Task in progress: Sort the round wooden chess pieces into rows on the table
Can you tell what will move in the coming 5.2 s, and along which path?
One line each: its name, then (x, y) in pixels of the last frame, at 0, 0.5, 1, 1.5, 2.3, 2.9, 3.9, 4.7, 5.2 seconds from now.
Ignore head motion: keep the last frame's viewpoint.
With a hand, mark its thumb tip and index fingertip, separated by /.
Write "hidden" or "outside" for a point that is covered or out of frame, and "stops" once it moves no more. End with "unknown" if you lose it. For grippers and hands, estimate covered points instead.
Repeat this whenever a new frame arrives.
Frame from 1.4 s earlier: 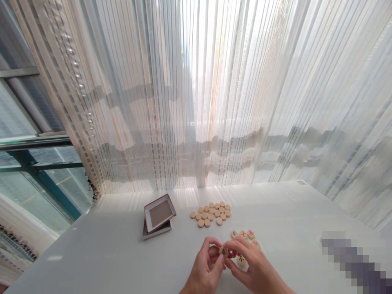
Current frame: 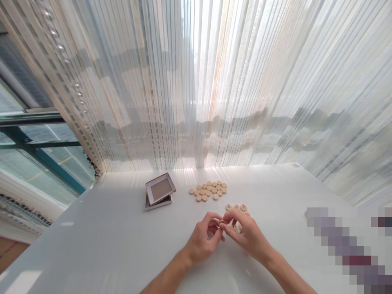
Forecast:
round wooden chess piece: (221, 223) (221, 226) (221, 224) (222, 225) (231, 243) (235, 243) (236, 237) hidden hidden
round wooden chess piece: (192, 191) (192, 191) (192, 191) (192, 191) (192, 191) (192, 191) (193, 192) (218, 213) (221, 221)
left hand: (225, 230)/(223, 222) (226, 231)/(224, 223) (226, 231)/(224, 222) (227, 233)/(225, 223) (233, 251)/(233, 243) (232, 247)/(235, 248) (191, 199)/(195, 188) (216, 208)/(223, 214) (222, 220)/(224, 219)
right hand: (225, 224)/(225, 225) (225, 223)/(225, 226) (226, 226)/(225, 226) (226, 223)/(225, 227) (250, 194)/(250, 195) (250, 193)/(250, 195) (250, 193)/(249, 196) (226, 223)/(220, 213) (223, 225)/(218, 217)

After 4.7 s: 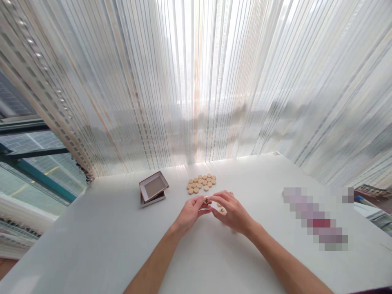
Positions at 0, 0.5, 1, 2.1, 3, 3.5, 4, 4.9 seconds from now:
round wooden chess piece: (206, 200) (209, 206) (207, 208) (209, 206) (208, 206) (208, 204) (208, 203) (209, 209)
left hand: (204, 196)/(211, 201) (209, 205)/(212, 205) (209, 206)/(207, 209) (210, 208)/(208, 209) (211, 210)/(209, 204) (208, 207)/(208, 203) (210, 208)/(209, 202) (213, 214)/(211, 207)
right hand: (213, 207)/(208, 200) (211, 210)/(206, 203) (210, 213)/(205, 208) (213, 207)/(210, 206) (213, 207)/(210, 205) (213, 208)/(208, 203) (213, 208)/(209, 204) (214, 206)/(212, 208)

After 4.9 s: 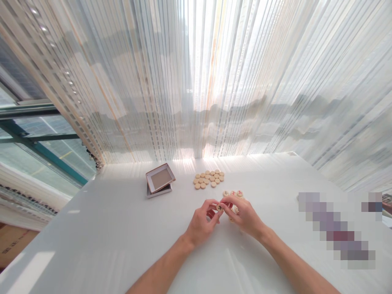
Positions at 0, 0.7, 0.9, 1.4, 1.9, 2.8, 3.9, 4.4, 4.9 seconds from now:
left hand: (222, 212)/(220, 205) (219, 209)/(219, 202) (218, 207)/(215, 204) (216, 205)/(214, 210) (217, 206)/(216, 206) (223, 214)/(221, 207) (219, 208)/(218, 204) (216, 205)/(217, 205) (218, 208)/(217, 202)
right hand: (223, 205)/(221, 206) (223, 209)/(219, 205) (222, 210)/(218, 207) (219, 214)/(219, 210) (220, 212)/(220, 207) (221, 208)/(222, 211) stops

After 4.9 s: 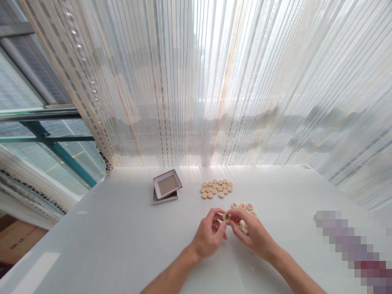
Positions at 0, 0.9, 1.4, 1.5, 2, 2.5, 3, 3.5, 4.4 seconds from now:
round wooden chess piece: (227, 217) (229, 224) (230, 241) (231, 241) (238, 246) (245, 247) stops
left hand: (228, 222)/(227, 215) (230, 232)/(229, 221) (231, 246)/(231, 239) (231, 247)/(231, 240) (238, 250)/(238, 252) (244, 253)/(245, 255) (243, 251)/(244, 253) (243, 250)/(244, 251) (241, 249)/(244, 248)
right hand: (232, 223)/(227, 218) (250, 202)/(247, 200) (259, 192)/(257, 192) stops

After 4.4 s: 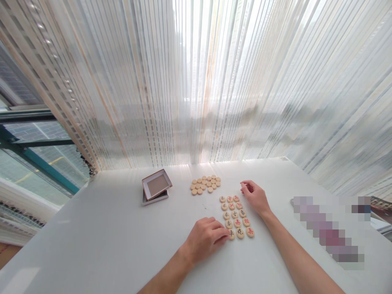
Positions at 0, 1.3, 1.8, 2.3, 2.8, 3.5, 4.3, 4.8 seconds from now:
round wooden chess piece: (194, 192) (194, 192) (195, 194) (204, 205) (216, 212) stops
left hand: (228, 237)/(230, 235) (198, 203)/(199, 193) (197, 201)/(200, 193) (203, 208)/(207, 205) (216, 218)/(219, 217) (215, 216)/(218, 212) stops
right hand: (242, 184)/(241, 185) (238, 187)/(236, 188) (232, 194)/(229, 194) (223, 205)/(220, 206) (218, 213)/(218, 214) (219, 210)/(217, 210) (219, 209)/(219, 212) (219, 215)/(216, 211)

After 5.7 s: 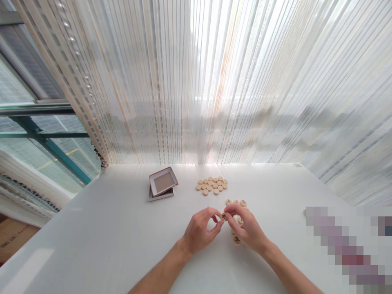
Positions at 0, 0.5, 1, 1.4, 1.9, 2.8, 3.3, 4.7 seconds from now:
right hand: (227, 215)/(225, 214) (226, 213)/(225, 217) (227, 215)/(224, 217) (224, 219)/(224, 218) (226, 215)/(225, 219) (224, 222)/(221, 219) (224, 221)/(221, 219) (224, 217)/(225, 221)

